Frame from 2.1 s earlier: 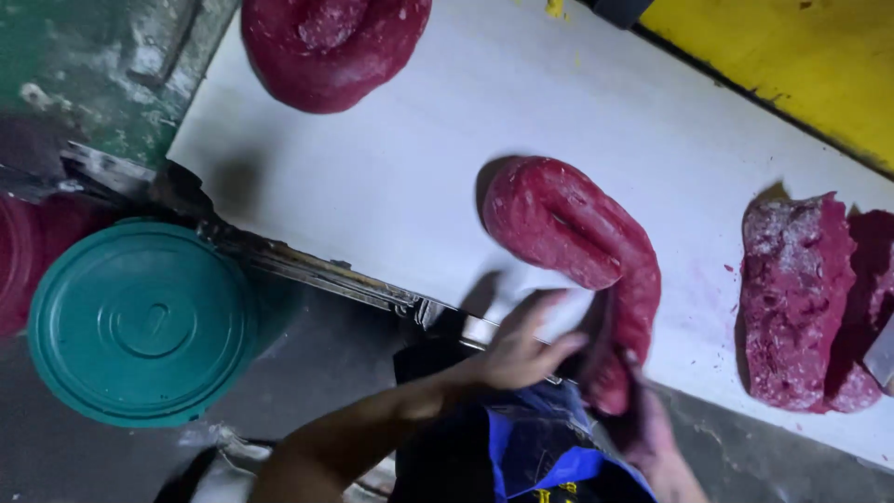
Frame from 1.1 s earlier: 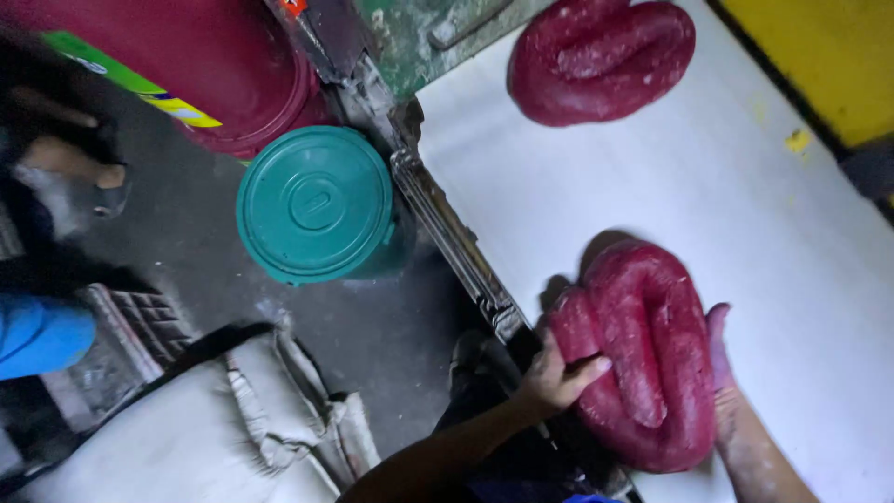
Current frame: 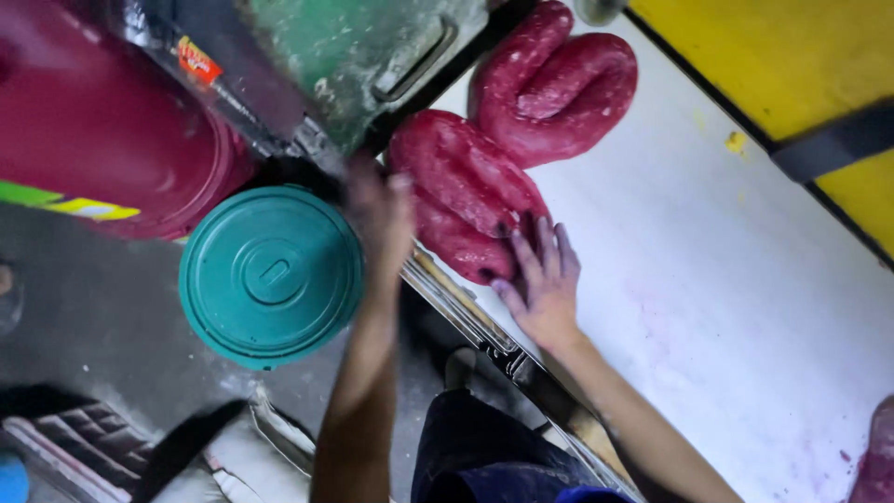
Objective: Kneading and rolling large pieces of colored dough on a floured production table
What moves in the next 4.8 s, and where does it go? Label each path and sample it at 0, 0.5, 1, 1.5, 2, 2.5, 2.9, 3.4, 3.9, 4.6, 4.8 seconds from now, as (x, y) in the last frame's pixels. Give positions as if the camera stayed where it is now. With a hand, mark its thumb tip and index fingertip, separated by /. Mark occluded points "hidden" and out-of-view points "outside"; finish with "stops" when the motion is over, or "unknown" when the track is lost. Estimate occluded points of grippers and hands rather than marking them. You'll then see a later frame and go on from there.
coiled red dough log: (468, 193) (481, 201) (467, 202) (467, 202) (467, 202) (469, 203) (471, 174) (458, 181) (464, 193) (447, 162) (447, 162)
left hand: (399, 174)/(370, 152) (462, 173)/(413, 124) (514, 23)/(495, 11) (558, 40)/(542, 10) (551, 30)/(541, 2) (428, 184)/(393, 136) (403, 146)/(393, 108) (445, 90)/(449, 80) (509, 121)/(503, 67) (617, 330)/(637, 287) (624, 331)/(643, 290)
right hand: (494, 282)/(512, 233) (562, 278)/(572, 259) (643, 132)/(656, 123) (611, 64)/(621, 71) (620, 75)/(642, 93) (520, 253)/(559, 232) (528, 241)/(539, 212) (488, 193)/(539, 170) (532, 191)/(566, 182) (684, 390)/(728, 376) (625, 389)/(649, 365)

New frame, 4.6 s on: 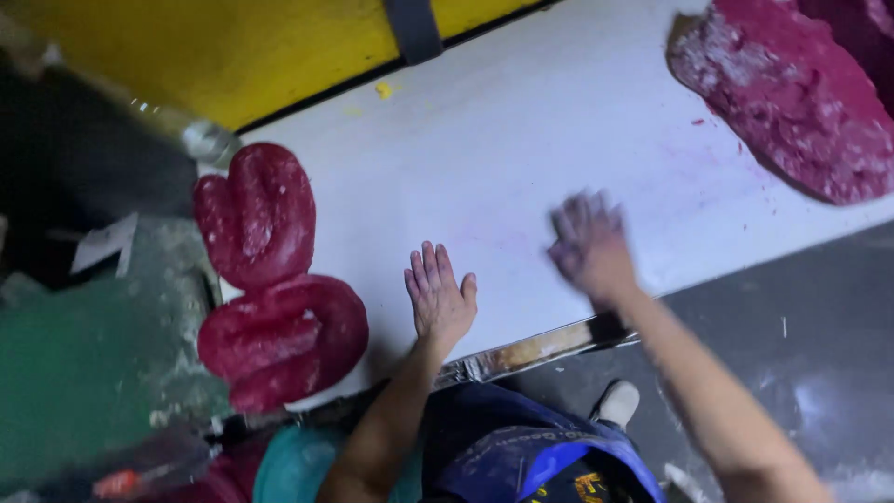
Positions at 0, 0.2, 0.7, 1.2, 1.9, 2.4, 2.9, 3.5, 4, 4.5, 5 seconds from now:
floured red dough piece: (789, 98) (789, 98) (789, 98) (789, 98) (789, 98) (775, 117) (789, 107) (774, 120) (763, 132) (729, 161) (683, 174)
left hand: (473, 280)/(441, 248) (475, 276)/(444, 246) (477, 273)/(441, 244) (570, 76)/(530, 58) (693, 19)/(671, 2) (850, 25)/outside outside outside/(769, 6) (710, 18)/(714, 33) (760, 37)/(722, 48) (624, 180)/(599, 185)
right hand: (548, 252)/(553, 209) (519, 305)/(515, 269) (624, 203)/(624, 165) (657, 205)/(660, 168) (668, 198)/(672, 166) outside outside (815, 52)/(845, 18) (769, 158)/(784, 74) (771, 188)/(807, 111) (789, 168)/(727, 120)

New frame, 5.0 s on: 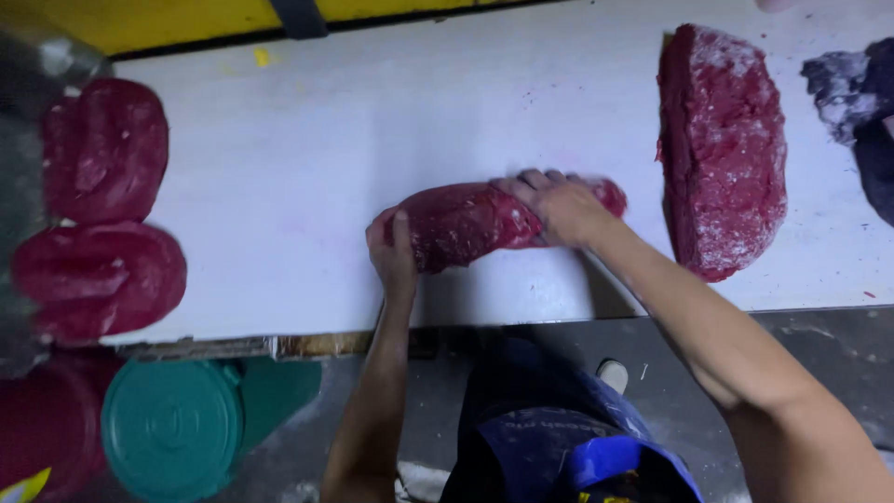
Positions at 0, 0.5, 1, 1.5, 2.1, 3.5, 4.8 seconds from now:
floured red dough piece: (492, 219) (507, 218) (496, 207) (494, 210) (500, 186) (479, 158) (480, 89)
left hand: (403, 212)/(396, 209) (493, 230)/(480, 185) (504, 195)/(479, 151) (565, 255)/(549, 167) (536, 200)/(523, 142) (428, 178)/(394, 128) (459, 108)/(423, 63)
right hand: (533, 246)/(499, 186) (496, 257)/(497, 192) (571, 167)/(591, 128) (575, 186)/(588, 152) (524, 185)/(531, 140) (414, 170)/(426, 122) (485, 100)/(501, 51)

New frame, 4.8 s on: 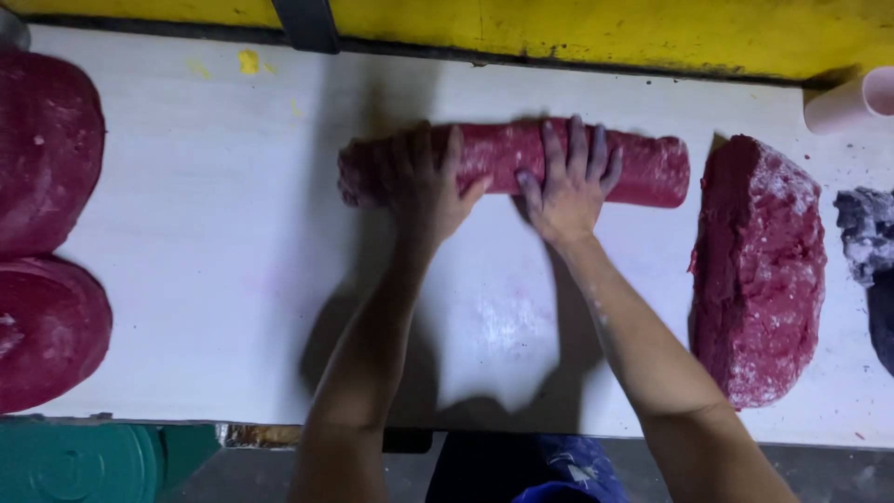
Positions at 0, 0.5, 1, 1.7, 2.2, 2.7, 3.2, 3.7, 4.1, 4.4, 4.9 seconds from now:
floured red dough piece: (514, 162) (513, 108) (509, 212) (504, 367) (497, 430) (530, 411) (548, 418) (513, 344) (495, 385) (502, 332) (451, 356)
left hand: (488, 182)/(457, 129) (470, 69)/(445, 67) unknown
right hand: (519, 176)/(547, 127) (532, 63)/(545, 68) (610, 131)/(632, 126) (595, 313)/(612, 284) (581, 475)/(603, 430) (571, 410)/(581, 367) (585, 421)/(590, 384) (498, 380)/(497, 301) (483, 426)/(490, 351) (488, 377)/(483, 290) (439, 386)/(423, 319)

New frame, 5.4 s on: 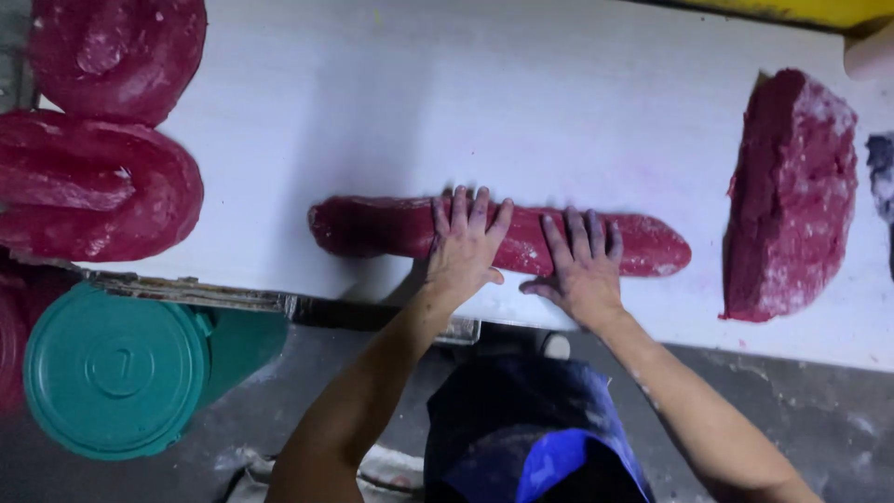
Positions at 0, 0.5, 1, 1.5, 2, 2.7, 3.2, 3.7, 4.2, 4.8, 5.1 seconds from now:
floured red dough piece: (499, 236) (497, 255) (497, 234) (521, 260) (516, 243) (522, 254) (557, 264) (548, 262) (534, 243) (549, 226) (557, 253)
left hand: (499, 286)/(508, 205) (505, 294)/(512, 224) (557, 272)/(567, 197) (576, 309)/(587, 246) (618, 296)/(627, 234) (647, 330)/(676, 262) (678, 361)/(729, 282) (682, 354)/(731, 267) (587, 293)/(586, 215) (528, 255)/(508, 192) (483, 291)/(454, 217)
right hand: (532, 293)/(547, 219) (551, 306)/(556, 237) (603, 280)/(608, 202) (634, 327)/(636, 264) (631, 309)/(655, 236) (654, 340)/(688, 269) (706, 328)/(743, 282) (712, 300)/(730, 276) (607, 292)/(631, 227) (549, 261)/(556, 196) (521, 304)/(522, 247)

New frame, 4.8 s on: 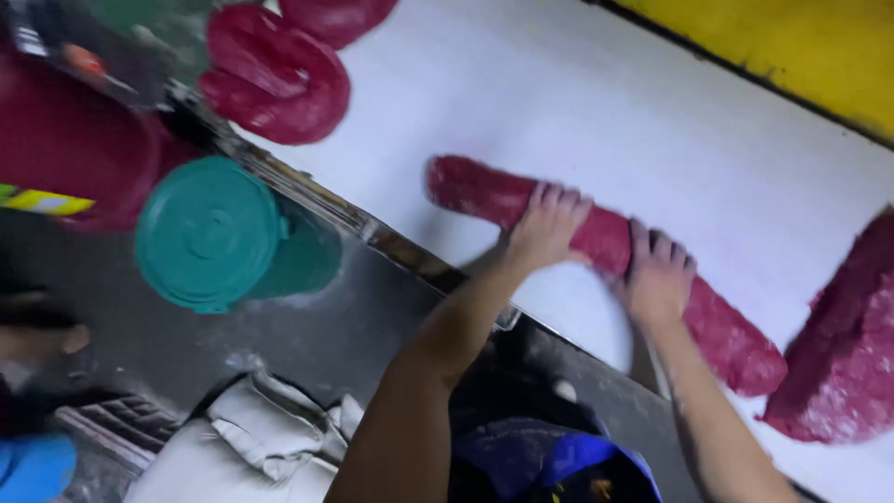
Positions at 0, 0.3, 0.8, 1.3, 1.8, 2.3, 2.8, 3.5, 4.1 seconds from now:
floured red dough piece: (615, 249) (614, 269) (592, 232) (578, 217) (564, 223) (561, 209) (576, 203) (580, 212) (601, 199)
left hand: (585, 268)/(590, 205) (534, 280)/(536, 203) (538, 238)/(541, 166) (493, 218)/(498, 151) (466, 198)/(473, 144) (485, 135)/(476, 108) (466, 99)/(475, 98) (487, 102)/(481, 87) (561, 108)/(548, 114)
right hand: (602, 280)/(631, 224) (563, 302)/(585, 249) (555, 248)/(573, 188) (499, 223)/(513, 165) (483, 227)/(499, 165) (477, 185)/(503, 126) (462, 153)/(480, 112) (532, 215)/(576, 165) (521, 168)/(567, 124)

